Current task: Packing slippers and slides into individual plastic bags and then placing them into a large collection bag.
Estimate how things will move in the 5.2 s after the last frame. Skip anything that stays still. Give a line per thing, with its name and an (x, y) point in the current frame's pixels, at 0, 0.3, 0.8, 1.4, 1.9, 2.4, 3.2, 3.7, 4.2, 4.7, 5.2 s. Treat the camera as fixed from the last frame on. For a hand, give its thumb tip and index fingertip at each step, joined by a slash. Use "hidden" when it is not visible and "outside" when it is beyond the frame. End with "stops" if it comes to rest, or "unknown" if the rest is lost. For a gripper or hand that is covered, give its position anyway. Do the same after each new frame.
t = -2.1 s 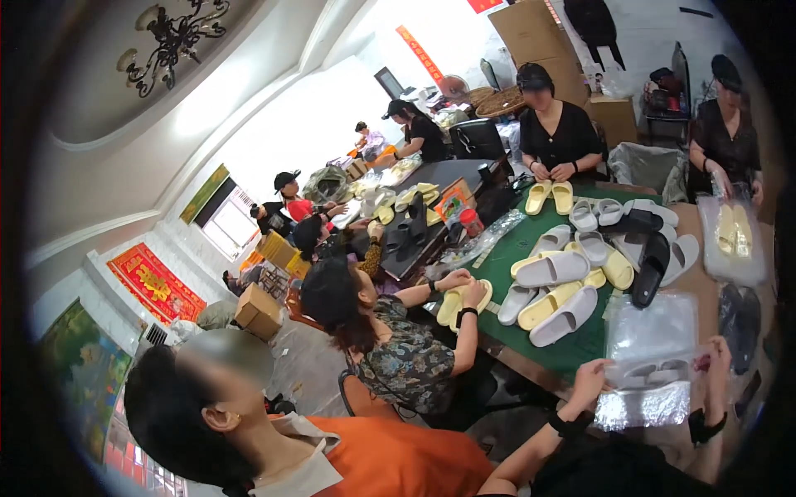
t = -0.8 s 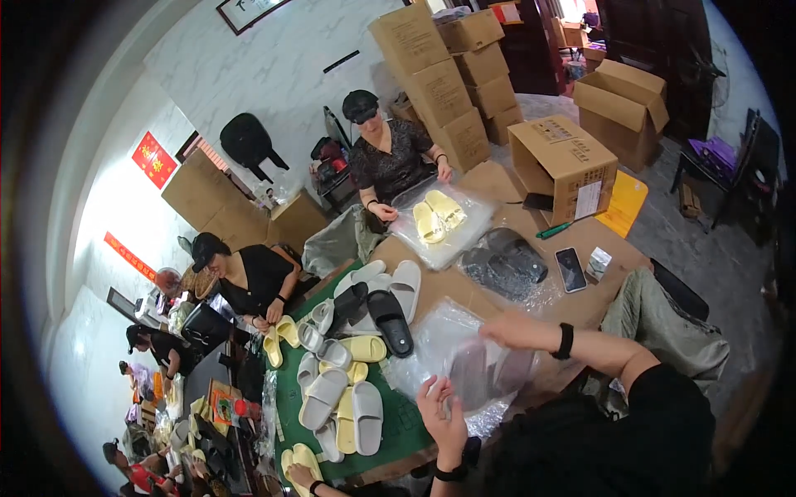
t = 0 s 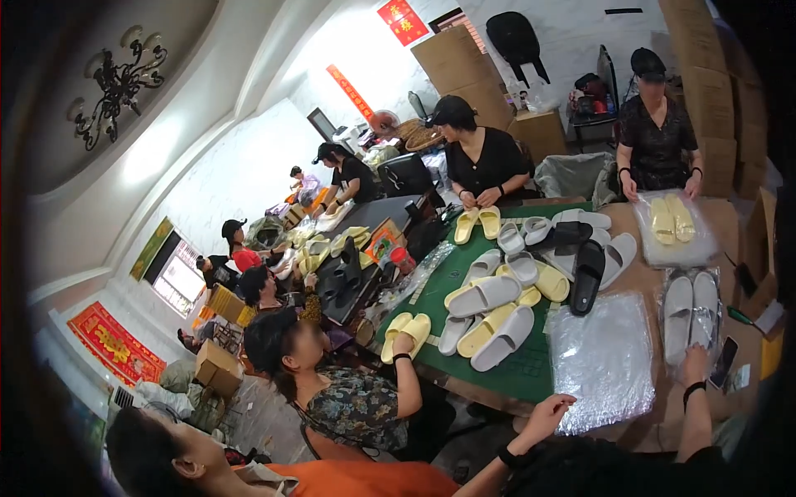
yellow pair of slides: (405, 337) (405, 337) (405, 337) (405, 337) (405, 337) (405, 337) (506, 273) (587, 332) (605, 358) stops
left hand: (566, 404)/(572, 399) (571, 402)/(577, 397) (579, 401)/(584, 396) (552, 383)/(555, 369) (527, 337)/(518, 323) (520, 310)/(512, 300) (528, 282)/(518, 265) (589, 336)/(588, 317) (611, 353)/(618, 346) (621, 363)/(627, 351) (625, 362)/(638, 344)
right hand: (689, 360)/(688, 355) (688, 366)/(688, 360) (675, 380)/(679, 370) (622, 407)/(621, 392) (604, 434)/(603, 418) (604, 438)/(605, 424) (602, 436)/(603, 423) (603, 438)/(602, 419) (618, 386)/(616, 372) (633, 375)/(641, 365) (566, 425)/(560, 385)

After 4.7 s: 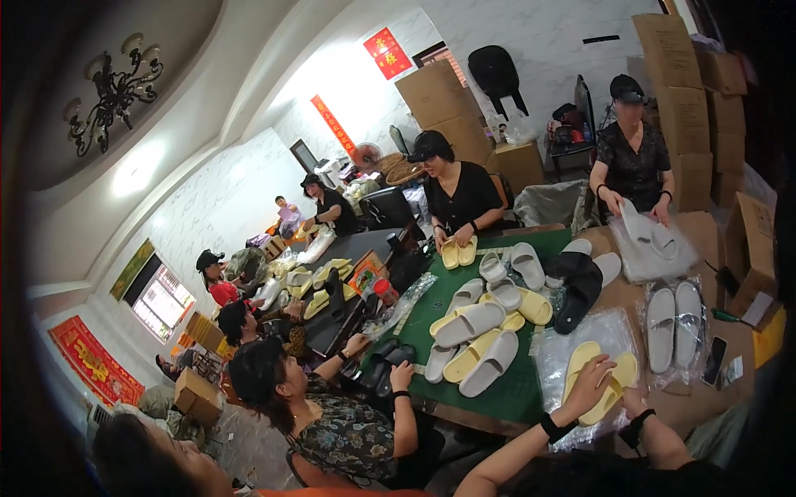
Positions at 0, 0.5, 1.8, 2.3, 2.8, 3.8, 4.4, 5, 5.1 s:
yellow pair of slides: (599, 381) (596, 376) (596, 376) (596, 376) (596, 376) (587, 371) (597, 367) (601, 308) (601, 314)
left hand: (608, 375)/(613, 363) (613, 370)/(624, 351) (621, 436)/(621, 406) (614, 438)/(614, 412) (568, 437)/(571, 424) (570, 443)/(577, 434) (567, 431)/(571, 425) (592, 398)/(597, 384) (598, 400)/(604, 384)
right hand: (622, 388)/(628, 378) (561, 437)/(552, 400) (564, 390)/(561, 377) (575, 389)/(575, 381) (599, 408)/(598, 400) (586, 393)/(587, 374) (592, 384)/(598, 373) (581, 331)/(583, 317) (584, 330)/(584, 321)

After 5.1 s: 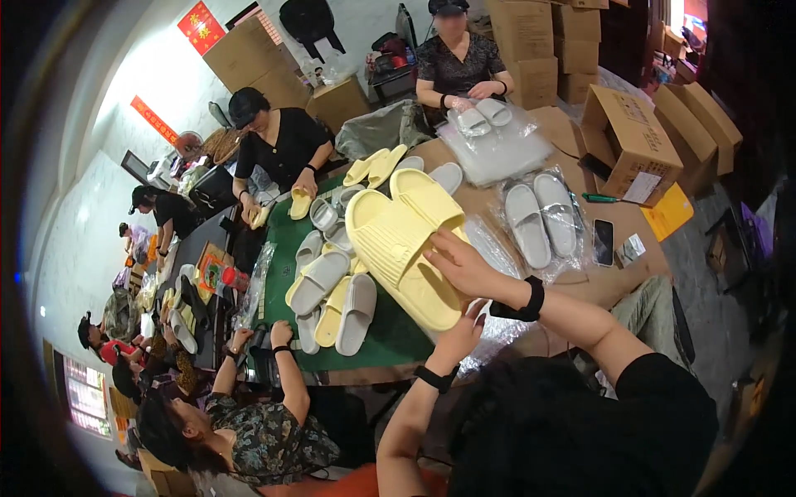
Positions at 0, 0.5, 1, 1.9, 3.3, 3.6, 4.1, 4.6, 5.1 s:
yellow pair of slides: (410, 246) (427, 234) (444, 238) (521, 298) (527, 343) (522, 349) (511, 339) (509, 347) (523, 334)
left hand: (482, 317)/(482, 299) (492, 319)/(489, 297) (468, 318)/(474, 307) (487, 356)/(483, 340) (458, 337)/(457, 337) (448, 324)/(447, 324) (462, 325)/(462, 322) (469, 327)/(470, 320) (459, 314)/(459, 308)
right hand: (427, 256)/(426, 244) (436, 254)/(439, 237) (449, 256)/(457, 240) (531, 303)/(532, 286) (548, 338)/(536, 338) (540, 346)/(527, 346) (533, 332)/(530, 331) (525, 335)/(518, 335) (532, 335)/(537, 333)

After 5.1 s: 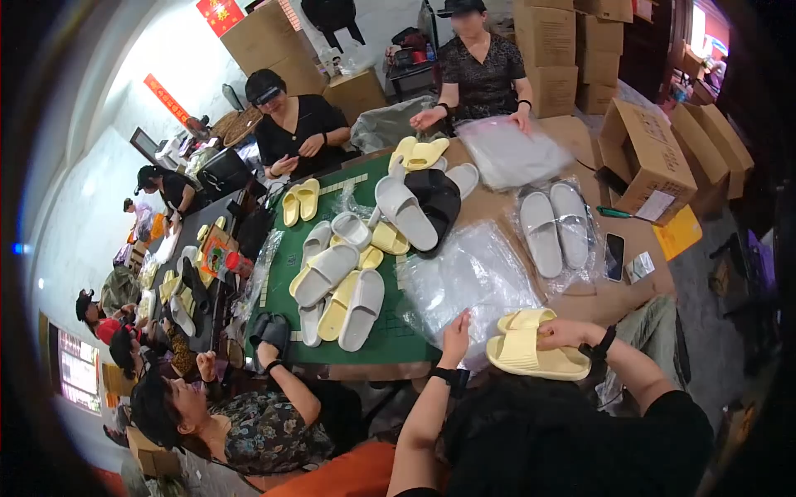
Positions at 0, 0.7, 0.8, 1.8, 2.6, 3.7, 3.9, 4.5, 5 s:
yellow pair of slides: (535, 345) (518, 325) (516, 323) (474, 321) (500, 307) (551, 210) (571, 189) (542, 205) (542, 205)
clear plastic bag: (473, 292) (465, 294) (464, 294) (473, 309) (505, 304) (555, 222) (574, 202) (551, 221) (551, 221)
left hand: (466, 317)/(466, 311) (495, 328)/(492, 308) (496, 330)/(494, 309) (462, 315)/(461, 299) (489, 327)/(490, 316) (511, 348)/(512, 339) (508, 352)/(511, 344) (499, 353)/(501, 344) (427, 328)/(423, 315)
right hand: (538, 345)/(543, 343) (517, 346)/(518, 340) (515, 345)/(515, 339) (492, 324)/(486, 302) (515, 306)/(505, 315) (578, 219)/(568, 214) (593, 220)/(584, 219) (577, 229)/(566, 233) (558, 259)/(551, 268)

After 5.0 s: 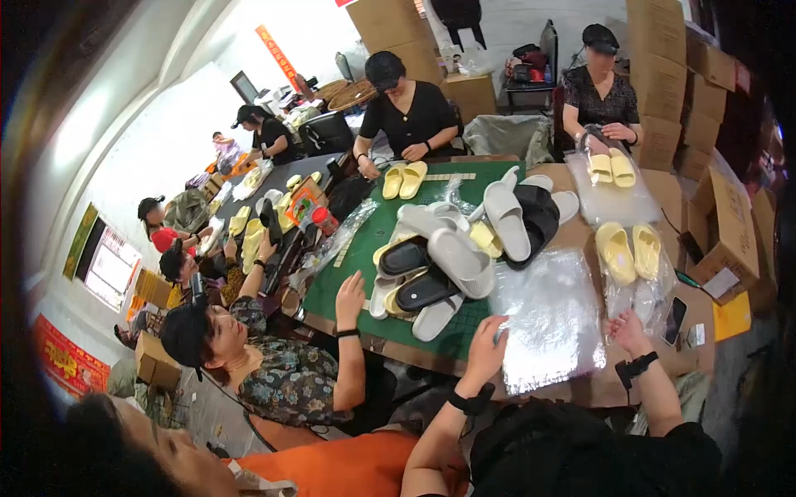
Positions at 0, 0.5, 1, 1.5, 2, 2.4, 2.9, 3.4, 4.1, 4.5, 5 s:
black pair of slides: (420, 273) (420, 273) (420, 273) (444, 273) (449, 273) (468, 274) (539, 341) (549, 340) (543, 349) stops
light gray slide: (463, 262) (463, 262) (463, 262) (463, 262) (463, 262) (463, 262) (463, 262) (463, 262) (463, 262) (542, 256) (502, 225)
left hand: (505, 331)/(505, 317) (500, 311)/(494, 292) (480, 316)/(451, 304) (461, 279)/(436, 275) (456, 266)/(447, 263) (459, 273)/(474, 273) (516, 333)/(524, 341) (532, 340)/(548, 343) (538, 374)/(526, 369) (534, 377)/(530, 377) (535, 381)/(528, 378)
right hand: (628, 307)/(619, 314) (592, 348)/(587, 351) (591, 368)/(587, 370) (589, 365)/(586, 369) (599, 376)/(593, 380) (589, 370)/(584, 375) (581, 363)/(575, 367) (594, 351)/(589, 355) (549, 283)/(551, 295) (552, 276)/(550, 281) (520, 251)/(513, 252)

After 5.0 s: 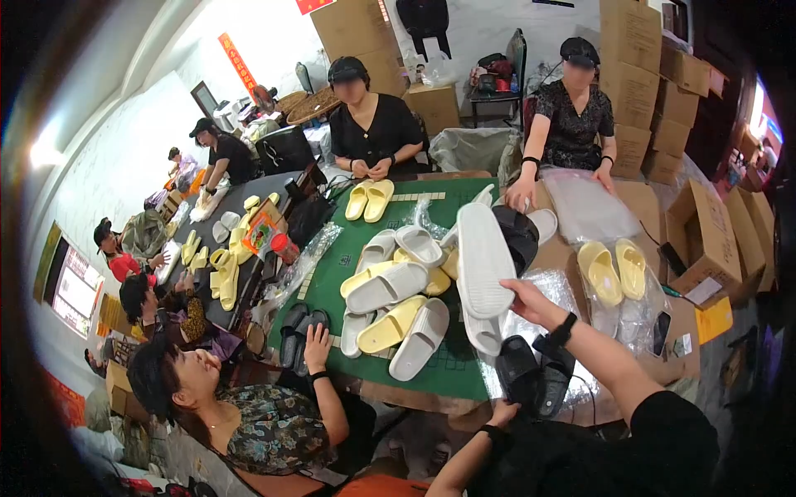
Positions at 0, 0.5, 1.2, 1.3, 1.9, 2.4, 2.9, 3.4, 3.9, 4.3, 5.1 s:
black pair of slides: (535, 375) (535, 375) (525, 371) (527, 370) (534, 370) (580, 422) (578, 431) (571, 426) (588, 395) (576, 377) (534, 356)
light gray slide: (484, 260) (431, 249) (428, 272) stops
clear plastic bag: (541, 335) (541, 335) (541, 335) (541, 335) (541, 335) (541, 335) (541, 335) (543, 336) (544, 332) (549, 337) (556, 357)
left hand: (518, 402)/(510, 399) (518, 403)/(512, 403) (515, 404)/(512, 407) (514, 405)/(510, 407) (519, 426)/(521, 413) (514, 417)/(515, 392) (515, 405)/(519, 397) (515, 380)/(510, 379) (533, 381)/(533, 370) (549, 392)/(550, 381) (514, 359)/(517, 355)
right hand: (500, 281)/(491, 281) (452, 269)/(454, 257) (532, 388)/(531, 385) (525, 386)/(524, 381) (531, 383)/(535, 375) (587, 423)/(576, 416) (584, 429)/(572, 424) (576, 427)/(567, 425) (578, 407)/(580, 400) (557, 398)/(563, 392) (547, 383)/(555, 368)

